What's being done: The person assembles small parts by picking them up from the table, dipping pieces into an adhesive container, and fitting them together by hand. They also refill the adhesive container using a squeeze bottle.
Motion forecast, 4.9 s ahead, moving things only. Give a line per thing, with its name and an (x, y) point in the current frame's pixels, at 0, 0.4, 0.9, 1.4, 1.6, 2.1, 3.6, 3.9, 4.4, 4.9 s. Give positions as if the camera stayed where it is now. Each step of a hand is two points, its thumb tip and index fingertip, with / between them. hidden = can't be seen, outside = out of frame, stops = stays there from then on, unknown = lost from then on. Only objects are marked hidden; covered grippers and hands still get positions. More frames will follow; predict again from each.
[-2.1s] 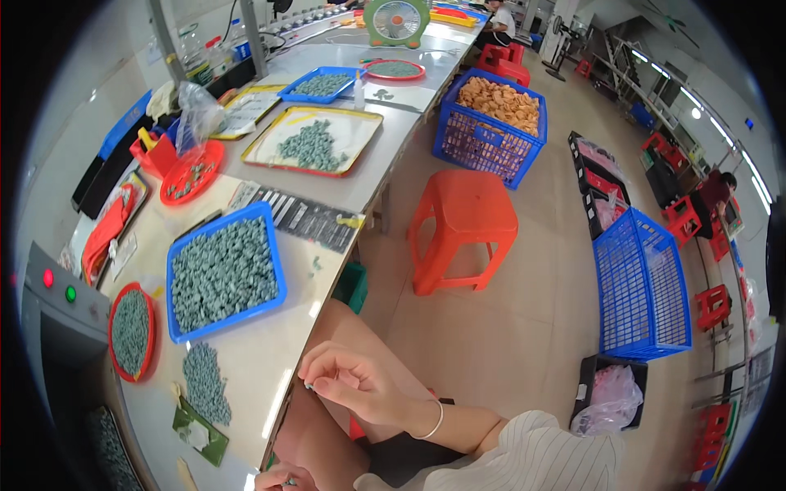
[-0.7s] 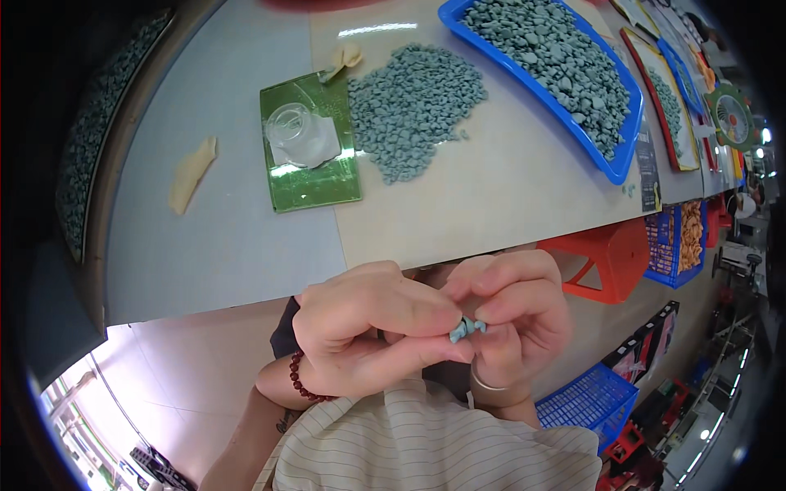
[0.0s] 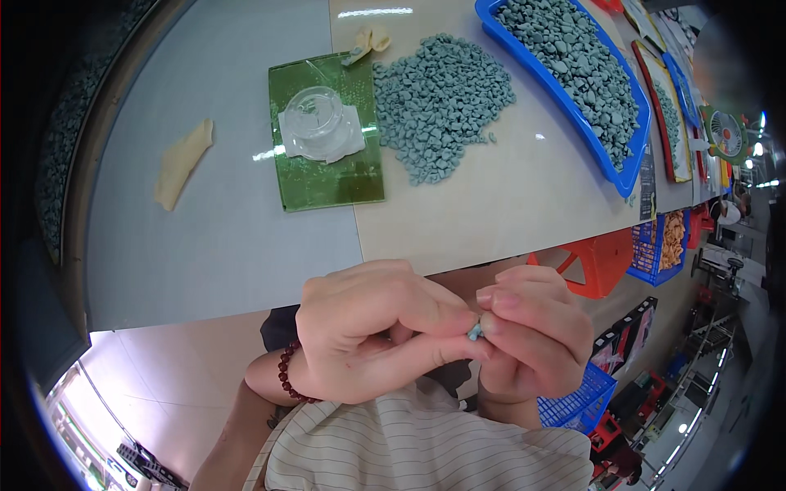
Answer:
small teal plastic figure: (474, 331) (490, 340) hidden hidden hidden hidden hidden hidden hidden hidden
small teal plastic figure: hidden (418, 317) (429, 301) hidden hidden hidden (359, 346) (403, 333) (434, 346) (434, 350)
tiny teal plastic piece: hidden hidden hidden hidden hidden hidden (467, 222) (465, 319) (446, 337) hidden
left hand: (469, 349)/(453, 324) (466, 338)/(485, 305) (438, 322)/(406, 286) (418, 331)/(429, 349) (418, 302)/(422, 293) (423, 312)/(409, 314) (359, 367)/(362, 343) (406, 365)/(383, 320) (444, 377)/(408, 335) (442, 379)/(411, 343)
right hand: (475, 338)/(486, 321) (463, 332)/(488, 298) (620, 98)/(639, 88) (509, 153)/(508, 140) (507, 188)/(511, 179) (435, 307)/(442, 299) (446, 231)/(447, 201) (462, 318)/(459, 298) (444, 348)/(457, 325) (444, 345)/(454, 330)

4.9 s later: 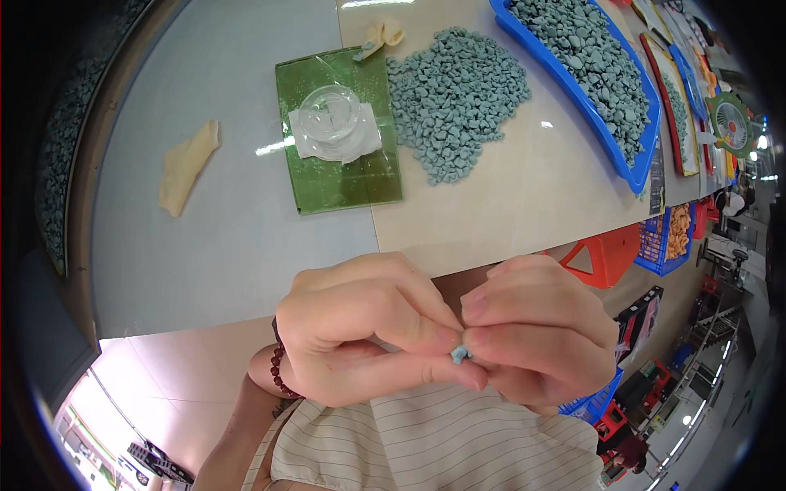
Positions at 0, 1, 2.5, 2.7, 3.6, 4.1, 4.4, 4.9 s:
small teal plastic figure: (459, 354) (494, 362) hidden hidden hidden hidden hidden hidden
handful of teal plastic parts: hidden hidden hidden hidden hidden hidden (375, 292) (395, 302)
left hand: (467, 381)/(438, 348) (462, 365)/(500, 337) (74, 91)/(67, 101) unknown
right hand: (469, 348)/(480, 334) (465, 375)/(500, 343) (589, 175)/(558, 175) (599, 178)/(567, 182) (565, 176)/(542, 173) (567, 165)/(543, 164) (581, 158)/(569, 151) (541, 142)/(539, 131)

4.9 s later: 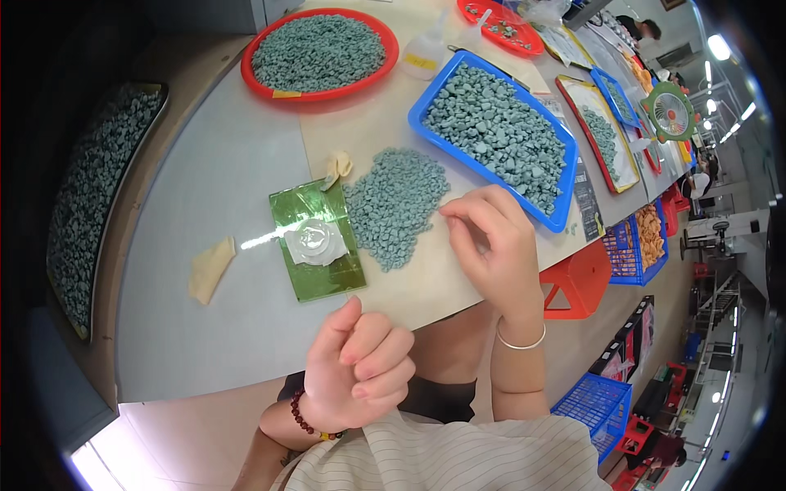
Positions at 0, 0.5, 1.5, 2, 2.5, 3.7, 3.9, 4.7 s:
handful of teal plastic parts: (368, 349) (382, 353) hidden hidden hidden (314, 365) (296, 369) (341, 380)
small teal plastic figure: hidden hidden hidden hidden hidden (347, 371) (332, 364) (409, 368)
tiny teal plastic piece: hidden hidden hidden hidden hidden (341, 238) (400, 296) (414, 360)
left hand: (353, 304)/(343, 360) (367, 312)/(391, 351) (405, 341)/(400, 356) (382, 348)/(370, 362) (279, 354)/(324, 384) (354, 393)/(346, 363) (344, 392)/(335, 359) (408, 385)/(392, 358)
right hand: (463, 219)/(460, 212) (455, 233)/(456, 228) (435, 357)/(444, 352) (419, 369)/(429, 364) (428, 333)/(431, 328) (368, 236)/(354, 234) (394, 298)/(390, 280) (420, 358)/(423, 348)

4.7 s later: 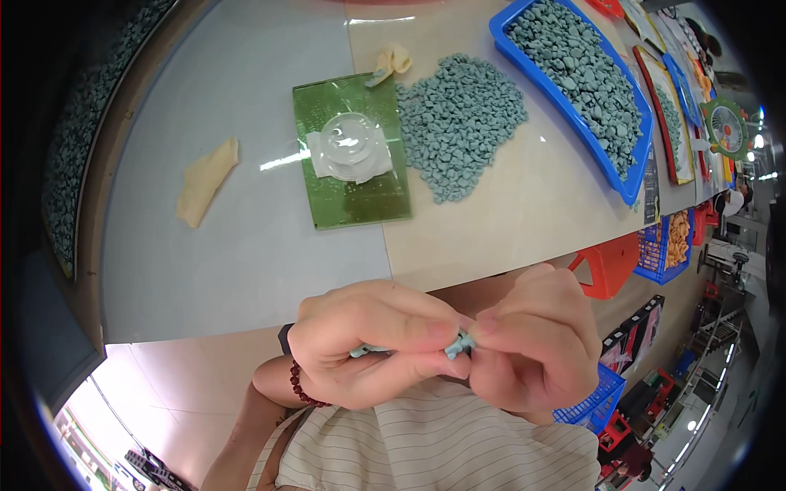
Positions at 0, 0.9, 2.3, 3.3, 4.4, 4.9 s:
handful of teal plastic parts: (364, 351) (318, 351) (306, 359) hidden hidden hidden
small teal plastic figure: (459, 346) (283, 343) (280, 348) (474, 398) (344, 392) (309, 416)
tiny teal plastic piece: (470, 338) hidden hidden (509, 388) hidden hidden
left hand: (451, 365)/(443, 332) (267, 400)/(275, 339) (255, 394)/(272, 348) (457, 401)/(459, 399) (358, 425)/(331, 377) (324, 446)/(303, 402)
right hand: (477, 335)/(488, 324) (529, 330)/(534, 325) (429, 307)/(425, 308) (513, 387)/(508, 383) (568, 325)/(546, 341) (408, 341)/(409, 332)

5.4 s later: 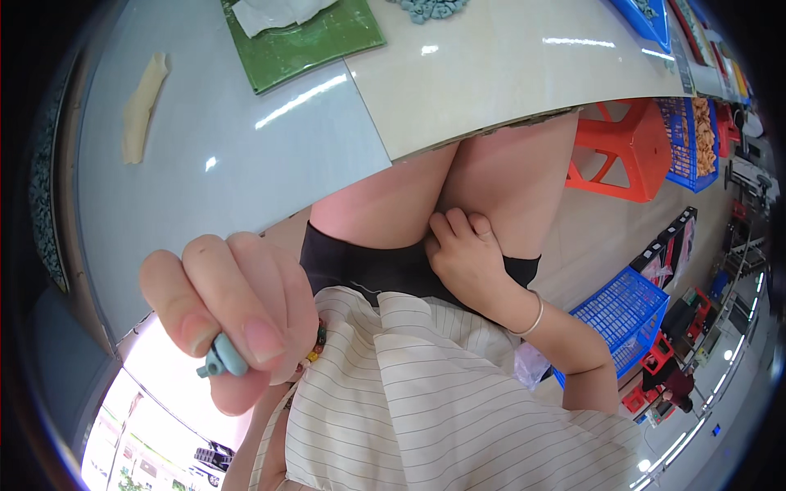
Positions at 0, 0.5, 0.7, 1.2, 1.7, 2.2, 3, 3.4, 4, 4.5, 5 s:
handful of teal plastic parts: hidden hidden (374, 278) (474, 230) (469, 255) (331, 233) (225, 247) (252, 260) (295, 278) (329, 292) (344, 284)
small teal plastic figure: (222, 357) (167, 298) (464, 263) (532, 216) (532, 229) (428, 197) (285, 224) (389, 261) (474, 252) (471, 256) (498, 284)
tiny teal plastic piece: hidden hidden hidden hidden (572, 234) (492, 191) outside (441, 242) (493, 248) hidden hidden
left hand: (251, 405)/(193, 342) (195, 363)/(169, 302) (468, 285)/(457, 250) (530, 242)/(545, 223) (528, 246)/(546, 222) (442, 241)/(435, 179) (299, 258)/(276, 160) (415, 311)/(343, 269) (489, 302)/(423, 241) (485, 305)/(431, 260) (493, 330)/(460, 289)
right hand: (442, 255)/(445, 251) (469, 296)/(476, 285) (505, 308)/(528, 276) (539, 242)/(565, 216) (557, 230)/(583, 191) (476, 216)/(514, 143) outside (437, 225)/(400, 170) (476, 226)/(490, 192) (474, 228)/(494, 227) (470, 313)/(605, 302)

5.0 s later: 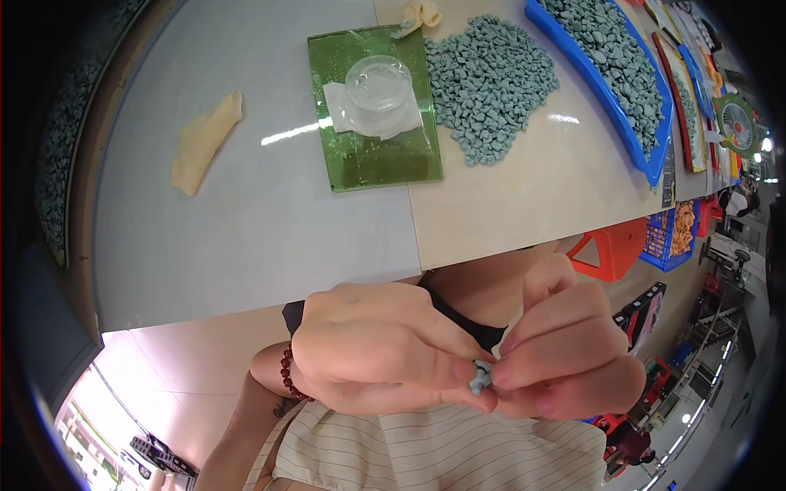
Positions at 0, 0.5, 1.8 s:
handful of teal plastic parts: (383, 363) (393, 359) (489, 322)
left hand: (471, 400)/(459, 378) (471, 395)/(464, 362) (492, 257)/(511, 286)
right hand: (460, 389)/(537, 395) (474, 368)/(527, 391) (539, 164)/(540, 148)

